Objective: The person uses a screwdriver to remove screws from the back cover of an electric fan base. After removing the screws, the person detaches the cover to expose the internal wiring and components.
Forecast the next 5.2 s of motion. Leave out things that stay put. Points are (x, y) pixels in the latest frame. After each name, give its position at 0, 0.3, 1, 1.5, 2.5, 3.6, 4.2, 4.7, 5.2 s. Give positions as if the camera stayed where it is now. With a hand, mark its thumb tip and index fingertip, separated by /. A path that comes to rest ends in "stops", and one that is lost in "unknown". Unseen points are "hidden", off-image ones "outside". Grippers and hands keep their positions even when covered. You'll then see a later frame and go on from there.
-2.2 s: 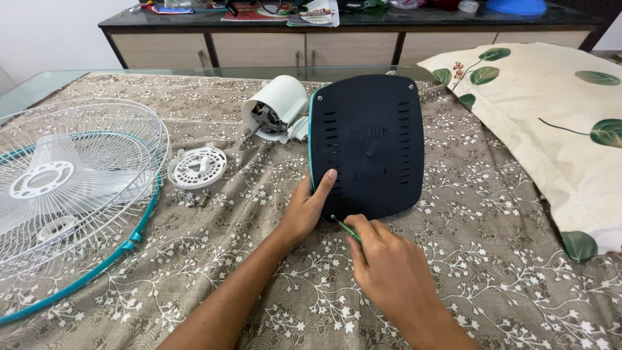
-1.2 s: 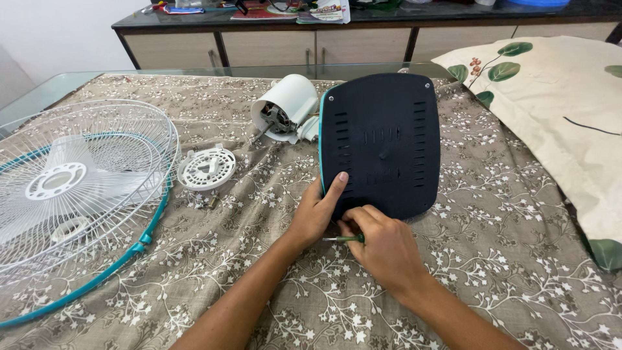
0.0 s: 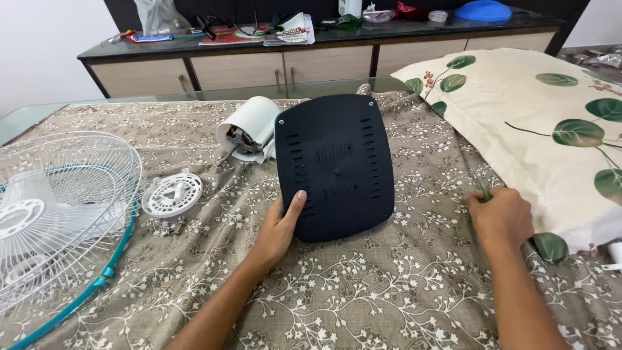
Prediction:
fan base with black cover: (334, 167) (331, 168) (324, 177) (324, 176) (325, 176) (326, 174) (332, 173) stops
green screwdriver: (484, 192) (489, 180) (397, 120) (402, 114) (400, 116) (399, 115) (404, 107) (406, 108) (414, 109)
left hand: (300, 193)/(306, 190) (298, 194)/(300, 185) (295, 184)/(297, 189) (295, 188)/(298, 189) (297, 188)/(301, 190) (298, 187)/(300, 189) (305, 187)/(304, 186) (312, 186)/(307, 184) (311, 186)/(307, 185)
right hand: (469, 196)/(480, 199) (478, 170)/(488, 181) (392, 124)/(392, 117) (395, 119)/(391, 109) (388, 120)/(384, 104) (388, 119)/(384, 107) (394, 113)/(391, 103) (395, 116)/(391, 103) (390, 104)/(408, 121)

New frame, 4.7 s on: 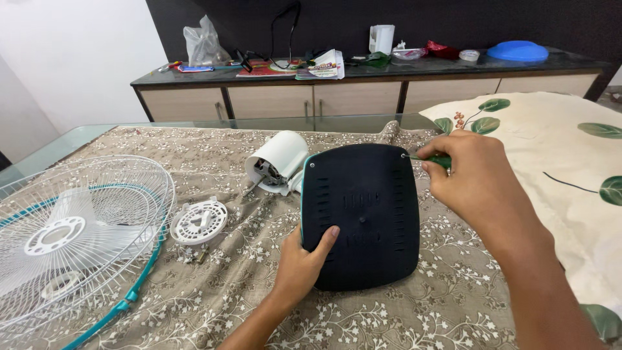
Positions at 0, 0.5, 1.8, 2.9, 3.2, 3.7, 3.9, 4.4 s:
right hand: (426, 168)/(421, 154) (421, 156)/(438, 172) (423, 162)/(424, 154) (424, 163)/(422, 156) (425, 160)/(426, 155) (446, 170)/(420, 163) (424, 166)/(419, 142) (430, 165)/(433, 157)

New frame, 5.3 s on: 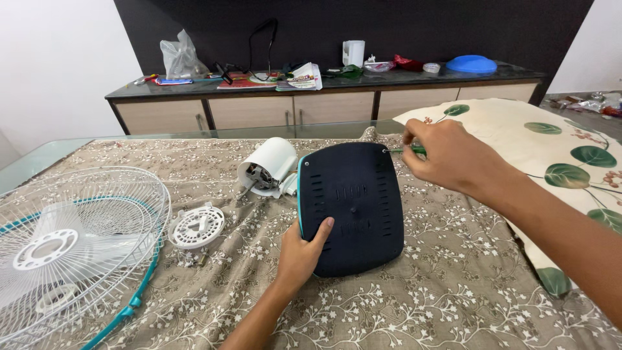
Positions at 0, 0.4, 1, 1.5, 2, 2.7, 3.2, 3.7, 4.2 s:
right hand: (414, 156)/(414, 150) (402, 155)/(402, 152) (409, 157)/(402, 152) (405, 157)/(414, 150) (404, 159)/(409, 151) (403, 153)/(415, 152) (404, 157)/(413, 148) (407, 152)/(422, 156) (402, 157)/(411, 151)

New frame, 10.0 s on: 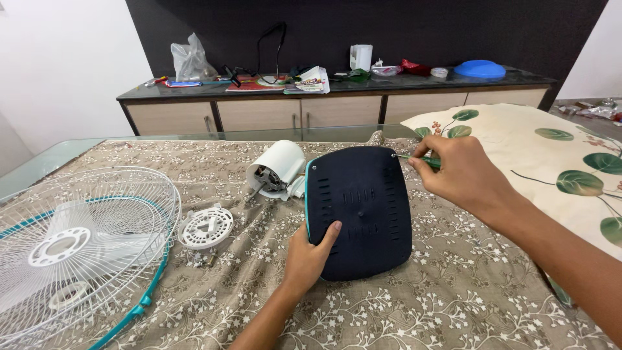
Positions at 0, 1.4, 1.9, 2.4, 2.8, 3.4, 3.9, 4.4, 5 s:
green screwdriver: (429, 161) (411, 157) (419, 154) (417, 158) (414, 154) (420, 154) (420, 153) (429, 152) (428, 153)
right hand: (412, 165)/(417, 162) (411, 162)/(411, 158) (413, 151)/(429, 159) (423, 164)/(415, 156) (404, 158)/(417, 153) (417, 162)/(420, 154) (417, 157)/(422, 156) stops

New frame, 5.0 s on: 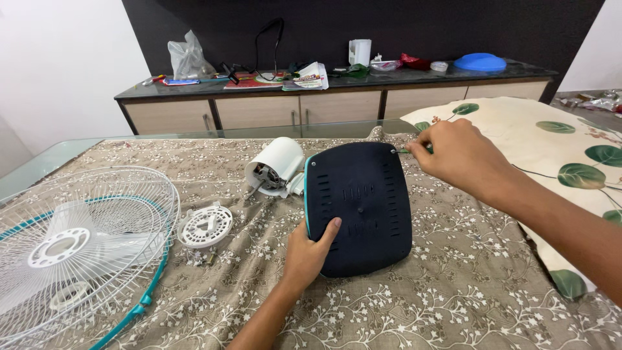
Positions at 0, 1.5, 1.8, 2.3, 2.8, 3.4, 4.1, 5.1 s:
green screwdriver: (427, 149) (397, 160) (415, 158) (492, 202) (487, 211) (476, 164) (319, 174) (326, 180)
right hand: (414, 150)/(423, 156) (387, 154)/(389, 146) (407, 161)/(401, 148) (491, 230)/(488, 225) (490, 238)/(482, 230) (457, 172)/(470, 163) (320, 180)/(325, 178) (323, 184)/(323, 174)

